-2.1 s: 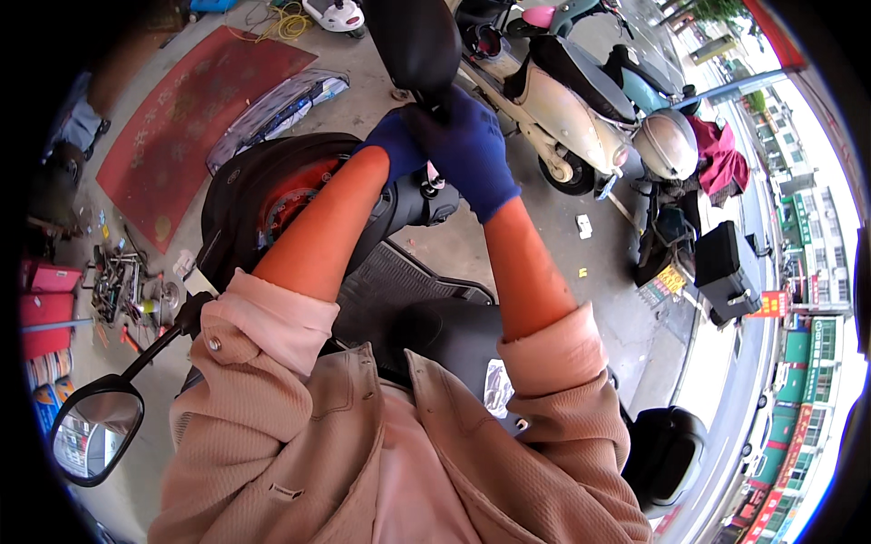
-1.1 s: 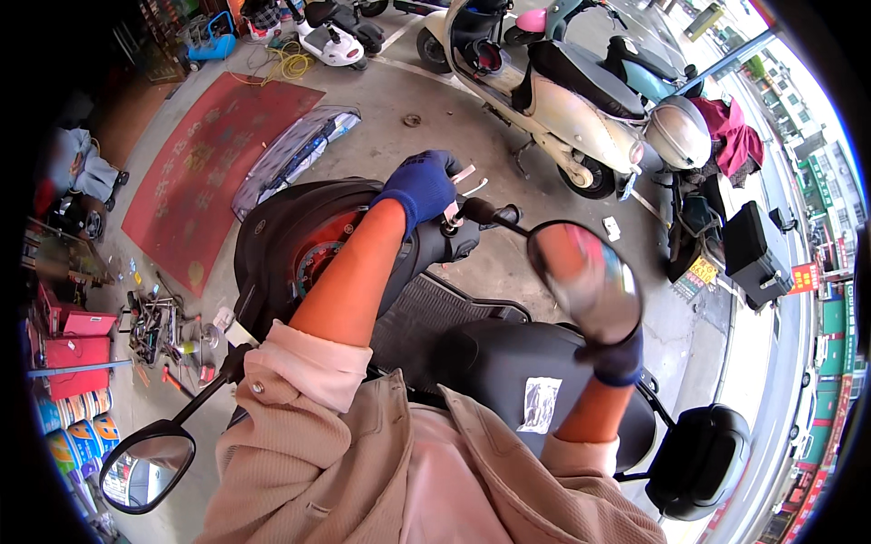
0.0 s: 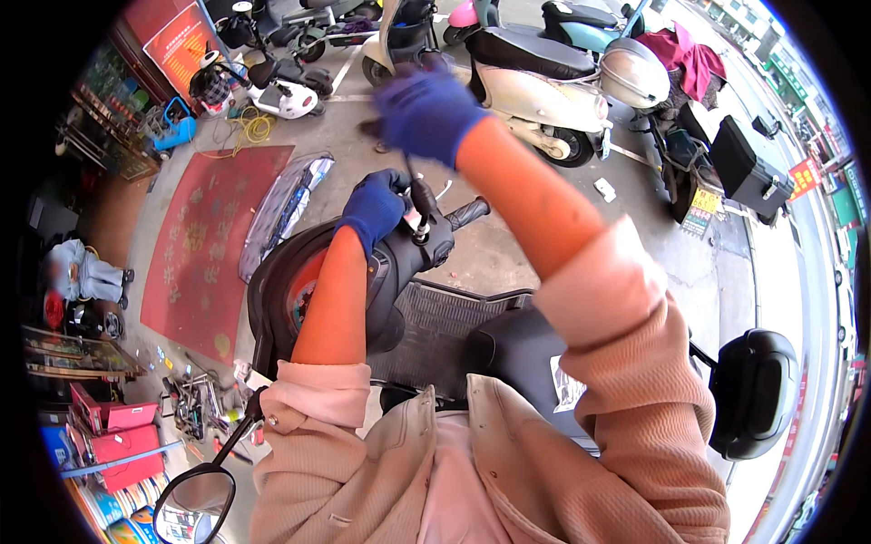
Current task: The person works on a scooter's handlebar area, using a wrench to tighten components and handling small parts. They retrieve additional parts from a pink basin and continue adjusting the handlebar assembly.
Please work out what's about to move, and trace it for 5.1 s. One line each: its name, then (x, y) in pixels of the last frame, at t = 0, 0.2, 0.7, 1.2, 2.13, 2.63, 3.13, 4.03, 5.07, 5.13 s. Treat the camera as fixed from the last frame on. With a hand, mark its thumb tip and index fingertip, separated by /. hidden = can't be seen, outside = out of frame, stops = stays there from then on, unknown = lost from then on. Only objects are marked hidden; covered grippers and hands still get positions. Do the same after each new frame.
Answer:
black oval rearview mirror: (388, 125) (522, 166) (415, 106) (327, 233) (509, 266) (529, 150) (518, 145) stops
silver metal mounting bracket: (411, 211) (410, 210) (408, 206) (414, 192) (411, 209) (414, 207) (416, 211) (432, 191) stops
left hand: (402, 201)/(406, 189) (409, 209)/(409, 193) (407, 206)/(410, 189) (409, 208)/(410, 189) (404, 210)/(406, 193) (407, 209)/(410, 188) (409, 208)/(408, 192) (433, 191)/(421, 190) (429, 201)/(423, 188) (430, 202)/(425, 190)
right hand: (376, 141)/(397, 117) (510, 125)/(530, 135) (403, 124)/(412, 98) (393, 355)/(357, 256) (505, 278)/(493, 178) (586, 160)/(560, 168) (446, 204)/(444, 191) (432, 227)/(437, 223) stops

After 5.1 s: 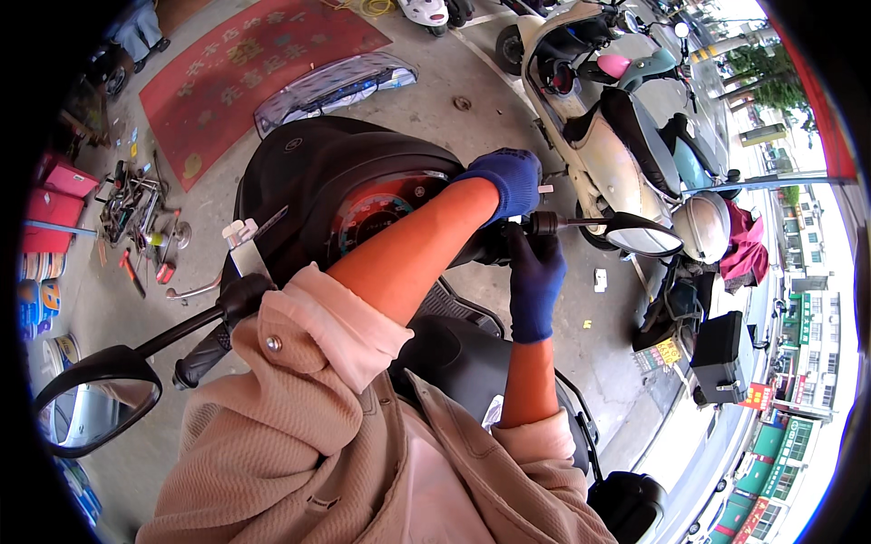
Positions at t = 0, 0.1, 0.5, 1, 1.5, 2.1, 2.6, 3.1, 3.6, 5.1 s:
black oval rearview mirror: (641, 235) (641, 235) (640, 233) (634, 315) (617, 142) (643, 236) stops
small silver wrench: hidden hidden hidden hidden hidden hidden hidden (526, 433) (558, 364) (522, 254)
silver metal mounting bracket: (538, 194) (538, 194) (535, 195) (527, 205) (510, 202) (510, 197) (515, 190) (519, 183) (510, 197) (519, 201)
left hand: (526, 201)/(526, 184) (526, 202)/(526, 186) (525, 200)/(526, 185) (528, 197)/(526, 183) (515, 190)/(520, 178) (508, 190)/(519, 180) (507, 174)/(510, 166) (524, 187)/(520, 174) (512, 191)/(517, 181) (515, 192)/(518, 182)
right hand: (517, 229)/(519, 224) (518, 228)/(519, 223) (518, 237)/(523, 225) (586, 276)/(592, 250) (565, 162)/(565, 171) (588, 212)/(568, 210) (544, 407)/(536, 405) (518, 436)/(523, 441) (557, 367)/(545, 370) (534, 260)/(525, 276)

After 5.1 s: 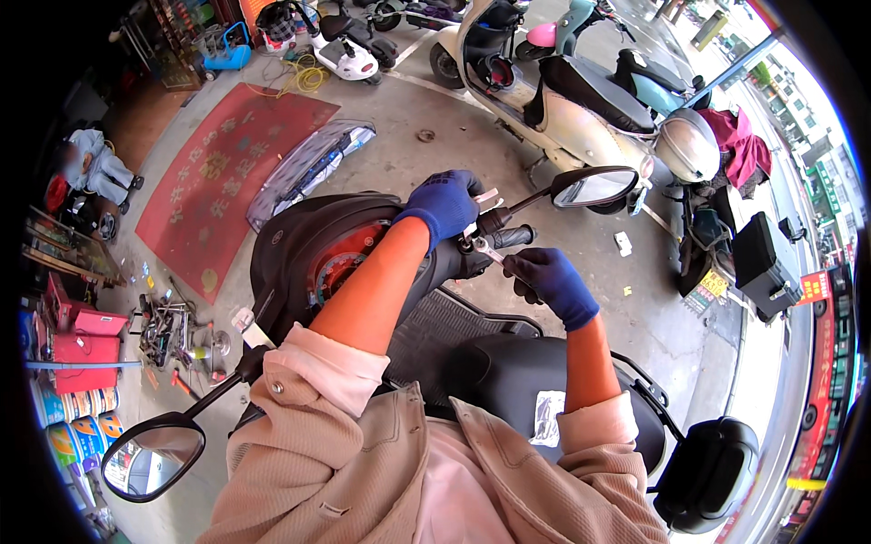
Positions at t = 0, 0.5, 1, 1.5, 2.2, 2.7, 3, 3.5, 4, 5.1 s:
small silver wrench: (497, 256) (488, 251) (492, 258) (479, 260) (489, 253) (428, 299) (490, 256) (480, 257) (493, 252) (483, 255)
right hand: (509, 256)/(510, 274) (498, 256)/(495, 269) (502, 266)/(498, 284) (484, 271)/(478, 285) (502, 254)/(501, 271) (452, 303)/(442, 310) (505, 262)/(500, 276) (484, 263)/(472, 280) (505, 259)/(495, 270) (488, 266)/(485, 272)

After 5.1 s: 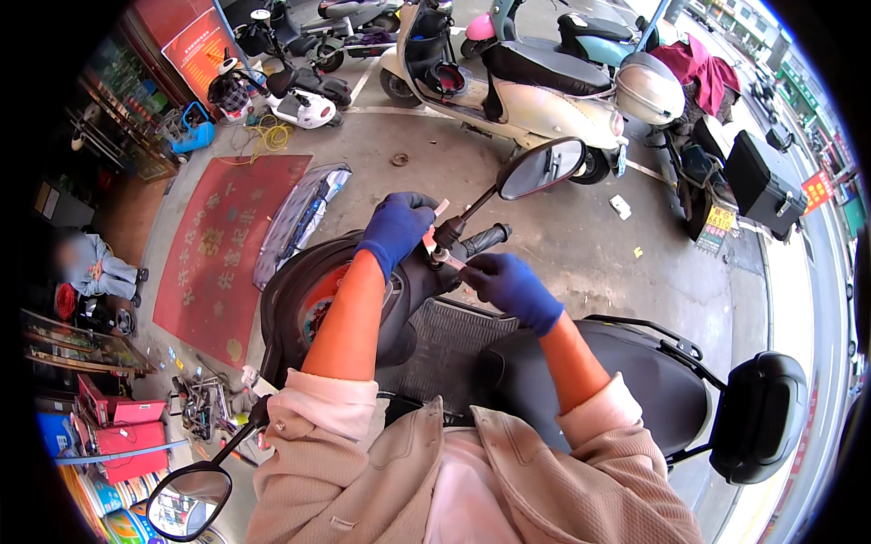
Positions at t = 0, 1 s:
small silver wrench: (457, 265) (466, 337)
silver metal mounting bracket: (434, 226) (407, 253)
left hand: (425, 215)/(431, 210) (405, 424)/(403, 400)
right hand: (464, 274)/(465, 280) (474, 349)/(467, 349)

